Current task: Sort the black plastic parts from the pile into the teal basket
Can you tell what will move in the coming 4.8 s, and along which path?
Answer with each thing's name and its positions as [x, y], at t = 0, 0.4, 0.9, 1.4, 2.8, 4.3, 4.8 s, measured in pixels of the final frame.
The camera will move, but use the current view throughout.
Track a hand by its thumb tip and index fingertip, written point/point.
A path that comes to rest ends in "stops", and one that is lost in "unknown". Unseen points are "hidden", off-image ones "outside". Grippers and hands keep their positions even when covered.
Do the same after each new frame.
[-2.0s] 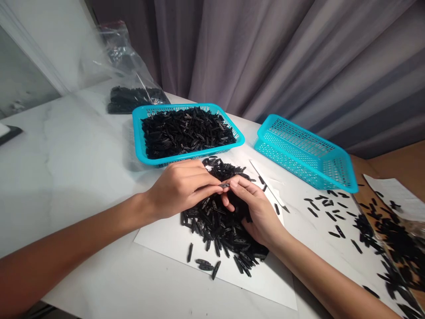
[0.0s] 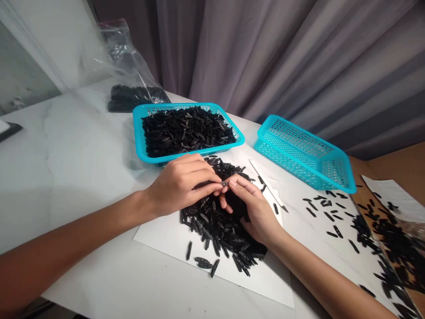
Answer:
small black plastic part: hidden hidden hidden [217, 179] [222, 183] [221, 183] [223, 186]
left hand: [220, 186]/[220, 185] [193, 143]/[196, 122] [221, 197]/[231, 191] [218, 182]/[217, 179] [222, 182]/[223, 175] [224, 178]/[223, 178] [225, 189]/[224, 178]
right hand: [228, 179]/[225, 192] [234, 175]/[223, 178] [231, 183]/[213, 173] [222, 185]/[218, 183] [224, 185]/[225, 185] [226, 182]/[225, 186] [227, 180]/[227, 190]

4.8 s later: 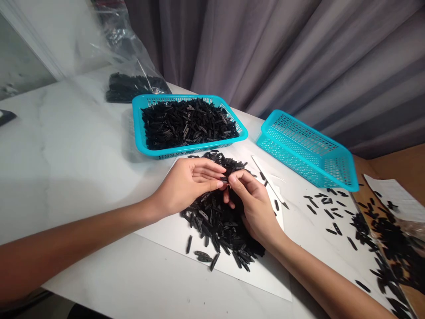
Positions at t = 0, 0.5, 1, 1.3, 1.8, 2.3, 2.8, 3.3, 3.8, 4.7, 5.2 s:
handful of black plastic parts: hidden hidden hidden hidden hidden hidden hidden [229, 187] [249, 169] [248, 187] [246, 192]
left hand: [227, 184]/[226, 173] [226, 183]/[226, 173] [225, 177]/[225, 174] [196, 130]/[201, 118] [216, 210]/[223, 158] [205, 230]/[226, 168] [228, 236]/[242, 174] [228, 199]/[241, 186] [264, 184]/[270, 170] [224, 203]/[246, 157] [212, 198]/[226, 151]
right hand: [229, 175]/[229, 185] [228, 176]/[227, 188] [228, 175]/[227, 190] [237, 172]/[227, 180] [252, 175]/[225, 184] [262, 197]/[253, 176] [252, 185]/[243, 171] [290, 169]/[260, 162] [248, 151]/[243, 154] [275, 162]/[233, 157] [271, 166]/[232, 153]

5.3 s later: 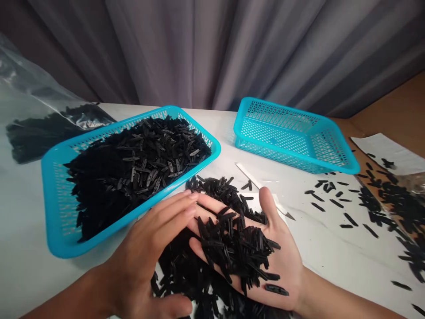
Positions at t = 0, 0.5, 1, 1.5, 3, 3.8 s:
left hand: [190, 307]/[193, 214] [193, 289]/[198, 212] [193, 291]/[199, 215] [194, 282]/[206, 229] [192, 238]/[194, 225] [139, 183]/[149, 162]
right hand: [255, 187]/[201, 194] [250, 188]/[199, 195] [250, 188]/[199, 196] [249, 189]/[198, 202] [245, 193]/[202, 199] [245, 190]/[195, 206]

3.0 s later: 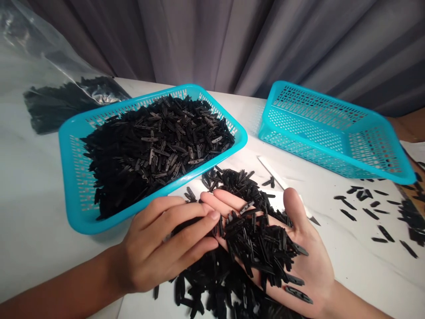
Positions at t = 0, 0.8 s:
left hand: [212, 231]/[215, 218] [161, 166]/[173, 143]
right hand: [272, 191]/[221, 190] [273, 187]/[215, 197]

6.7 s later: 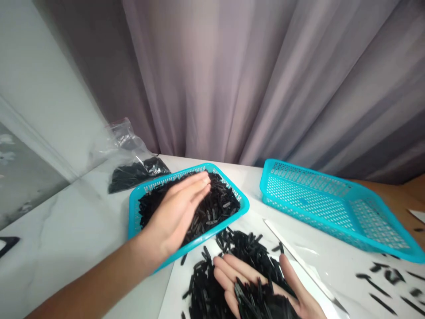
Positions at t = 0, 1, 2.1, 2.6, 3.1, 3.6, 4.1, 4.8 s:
handful of black plastic parts: hidden [281, 314] [285, 317] [284, 316] [279, 308] [278, 308] [277, 310] [276, 305]
small black plastic part: hidden hidden hidden hidden hidden hidden [242, 222] [234, 206]
left hand: [210, 179]/[209, 171] [248, 308]/[266, 305] [236, 307]/[268, 296] [238, 302]/[275, 281] [246, 299]/[272, 275] [244, 294]/[269, 267] [250, 225]/[244, 213] [228, 194]/[226, 201]

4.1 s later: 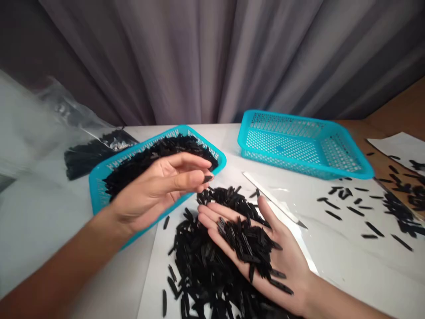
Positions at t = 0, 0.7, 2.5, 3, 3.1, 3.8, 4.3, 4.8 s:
small black plastic part: [207, 178] [196, 162] hidden hidden hidden hidden hidden hidden
left hand: [214, 179]/[211, 169] [186, 149]/[186, 158] [164, 131]/[152, 138] [215, 225]/[229, 217] [217, 227]/[231, 224] [218, 231]/[230, 236] [217, 229]/[229, 239] [214, 234]/[209, 243]
right hand: [254, 196]/[216, 206] [245, 204]/[218, 201] [255, 196]/[217, 202] [253, 197]/[217, 203] stops

